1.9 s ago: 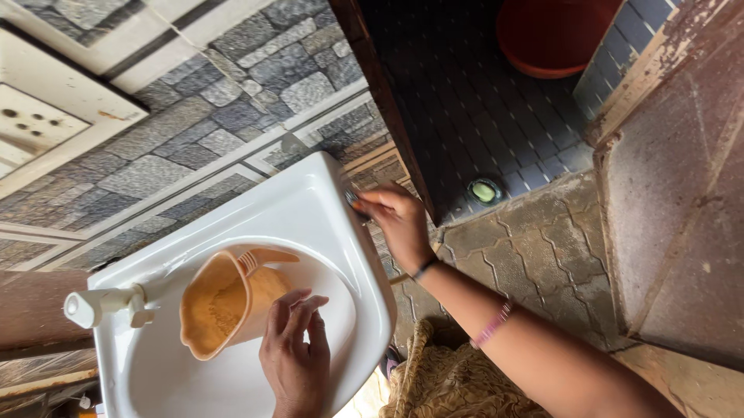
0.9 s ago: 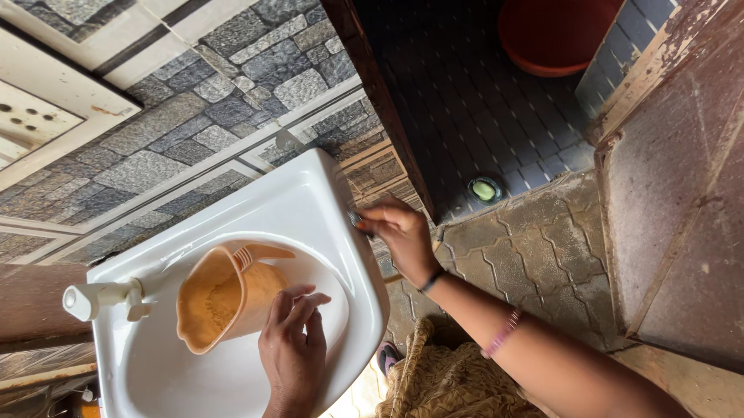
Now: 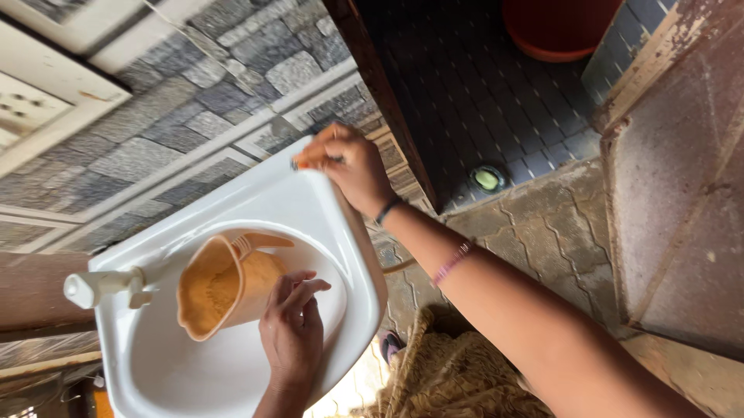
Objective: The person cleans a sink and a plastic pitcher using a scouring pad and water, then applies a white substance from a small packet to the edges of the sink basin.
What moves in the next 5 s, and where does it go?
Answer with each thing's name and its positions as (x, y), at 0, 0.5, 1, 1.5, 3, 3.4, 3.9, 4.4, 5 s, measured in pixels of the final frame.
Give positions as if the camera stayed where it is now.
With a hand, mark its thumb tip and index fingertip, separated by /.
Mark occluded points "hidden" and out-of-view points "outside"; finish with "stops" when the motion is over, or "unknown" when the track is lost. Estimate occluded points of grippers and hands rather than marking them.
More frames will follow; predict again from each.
steel wool scouring pad: (295, 165) (367, 183) (356, 213) (350, 165) (340, 169) (358, 203) (341, 163) (347, 166) (359, 202)
right hand: (308, 165)/(303, 159) (375, 176)/(369, 173) (365, 228)/(357, 209) (349, 172)/(339, 157) (352, 179)/(351, 168) (368, 210)/(365, 203) (348, 169)/(346, 160) (352, 173)/(348, 169) (365, 207)/(362, 199)

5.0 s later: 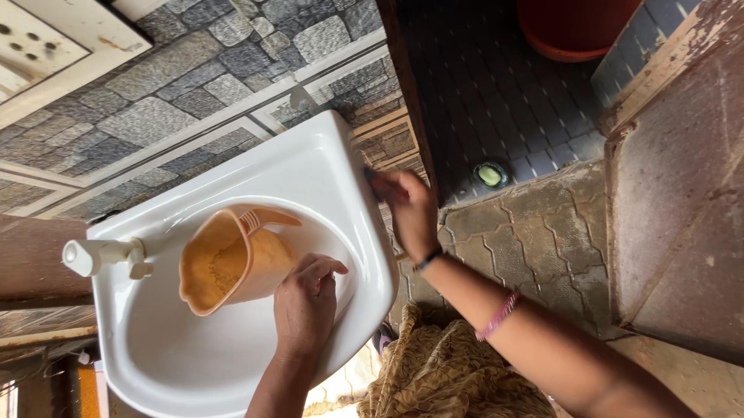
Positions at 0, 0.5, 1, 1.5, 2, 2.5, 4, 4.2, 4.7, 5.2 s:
steel wool scouring pad: (371, 179) (367, 183) (246, 222) (261, 241) (271, 252) (240, 242) (357, 183) (354, 204) (367, 204) (338, 161)
left hand: (325, 274)/(341, 271) (327, 272)/(341, 269) (261, 293)/(273, 286) (177, 311)/(181, 301) (140, 332)/(130, 310) (193, 308)/(191, 282) (279, 256)/(293, 246) (279, 256)/(293, 247) (283, 257)/(295, 252) (288, 258)/(301, 254)
right hand: (376, 184)/(374, 175) (371, 190)/(368, 184) (240, 213)/(231, 203) (294, 238)/(295, 235) (281, 252)/(274, 246) (248, 250)/(240, 237) (370, 186)/(360, 171) (363, 214)/(357, 195) (373, 208)/(367, 201) (350, 173)/(346, 163)

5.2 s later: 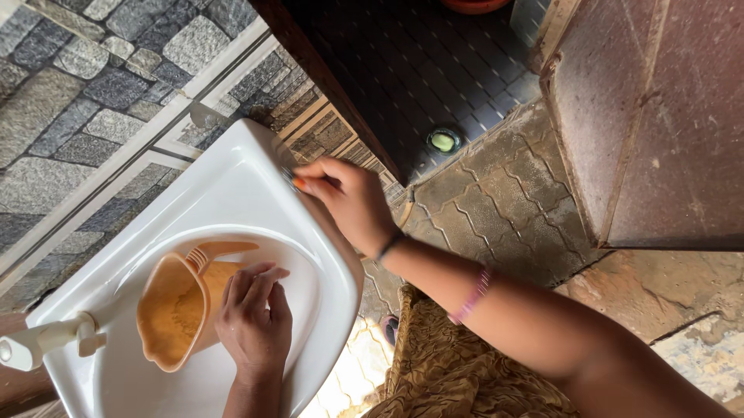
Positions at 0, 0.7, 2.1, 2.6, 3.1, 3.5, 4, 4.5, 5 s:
steel wool scouring pad: (288, 176) (269, 142) (312, 191) (337, 221) (317, 208) (301, 197) hidden hidden hidden
left hand: (269, 284)/(281, 276) (271, 282)/(282, 277) (269, 286)/(280, 281) (273, 285)/(283, 280) (279, 284)/(290, 281) (277, 284)/(289, 279) (337, 226)/(337, 189) (327, 229)/(324, 235) (316, 226)/(316, 238)
right hand: (303, 185)/(298, 177) (275, 142)/(276, 140) (327, 198)/(319, 190) (349, 224)/(334, 207) (315, 209)/(298, 190) (307, 209)/(293, 183) (343, 233)/(336, 164) (371, 198)/(334, 208) (374, 204)/(333, 225)

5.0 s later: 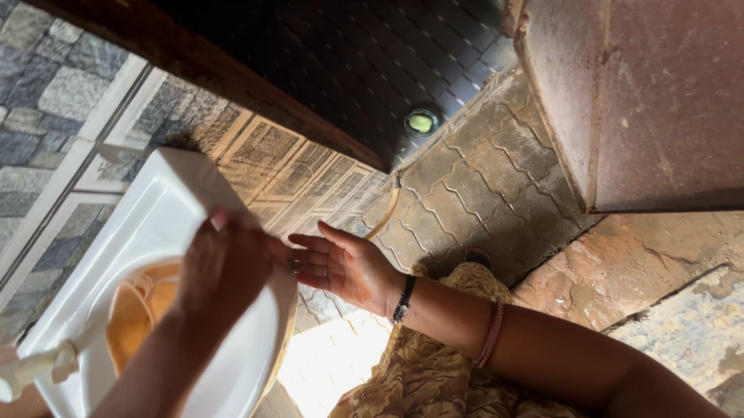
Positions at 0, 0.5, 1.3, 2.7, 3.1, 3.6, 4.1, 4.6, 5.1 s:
steel wool scouring pad: hidden hidden (275, 233) (258, 314) (260, 313) (262, 315) (262, 316) (257, 316) (256, 316)
left hand: (269, 247)/(270, 259) (285, 259)/(284, 265) (258, 232)/(248, 237) (253, 326)/(253, 306) (258, 324)/(262, 307) (259, 324)/(264, 307) (259, 324)/(265, 307) (254, 325)/(258, 306) (251, 324)/(255, 306)
right hand: (324, 222)/(292, 242) (323, 219)/(293, 237) (328, 223)/(300, 240) (242, 251)/(237, 201) (221, 197)/(252, 189) (223, 197)/(255, 189) (249, 236)/(255, 196) (243, 222)/(237, 174) (231, 199)/(247, 174)

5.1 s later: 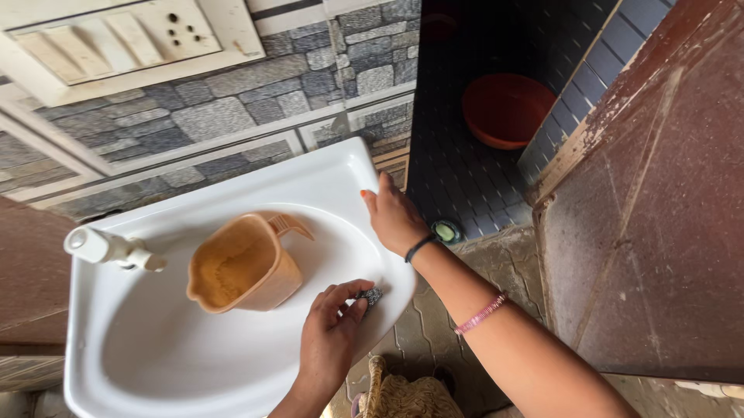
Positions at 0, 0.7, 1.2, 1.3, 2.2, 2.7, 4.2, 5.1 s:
steel wool scouring pad: (370, 297) (204, 287) (202, 292) (199, 293) (322, 234) (385, 204) hidden hidden
left hand: (365, 303)/(369, 288) (200, 293)/(197, 279) (198, 299)/(193, 280) (199, 300)/(192, 282) (239, 274)/(244, 260) (371, 197)/(383, 192) (391, 238)/(397, 238) (363, 204)/(356, 206)
right hand: (364, 192)/(381, 179) (260, 281)/(260, 279) (262, 282)/(277, 273) (266, 279)/(279, 271) (369, 197)/(352, 188) (412, 193)/(365, 204) (439, 182)/(382, 195) (428, 193)/(379, 203)

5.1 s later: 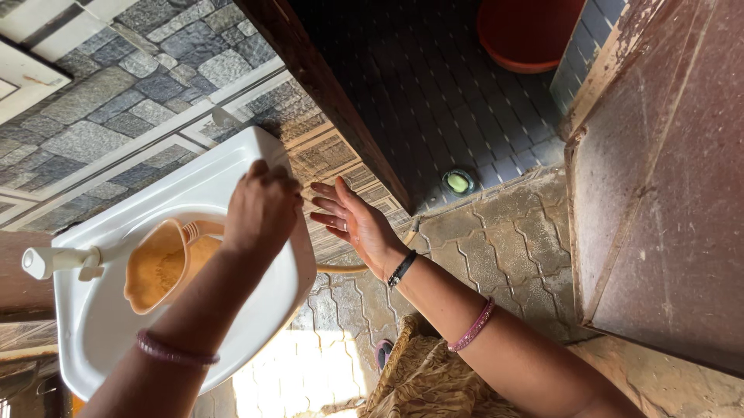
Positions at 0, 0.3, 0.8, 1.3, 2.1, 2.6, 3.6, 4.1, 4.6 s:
steel wool scouring pad: hidden hidden hidden hidden (198, 184) (194, 185) (185, 187) (175, 219) (164, 257)
left hand: (290, 195)/(283, 198) (293, 248)/(302, 249) (189, 265)/(179, 258) (208, 276)/(219, 268) (207, 195)/(200, 186) (238, 275)/(243, 266) (187, 194)/(197, 196) (238, 258)/(242, 252) (193, 254)/(196, 256)
right hand: (340, 185)/(312, 191) (338, 190)/(307, 195) (283, 237)/(294, 183) (287, 235)/(301, 186) (267, 196)/(251, 162) (258, 224)/(247, 171) (249, 247)/(233, 184) (288, 232)/(246, 213) (273, 191)/(246, 193)

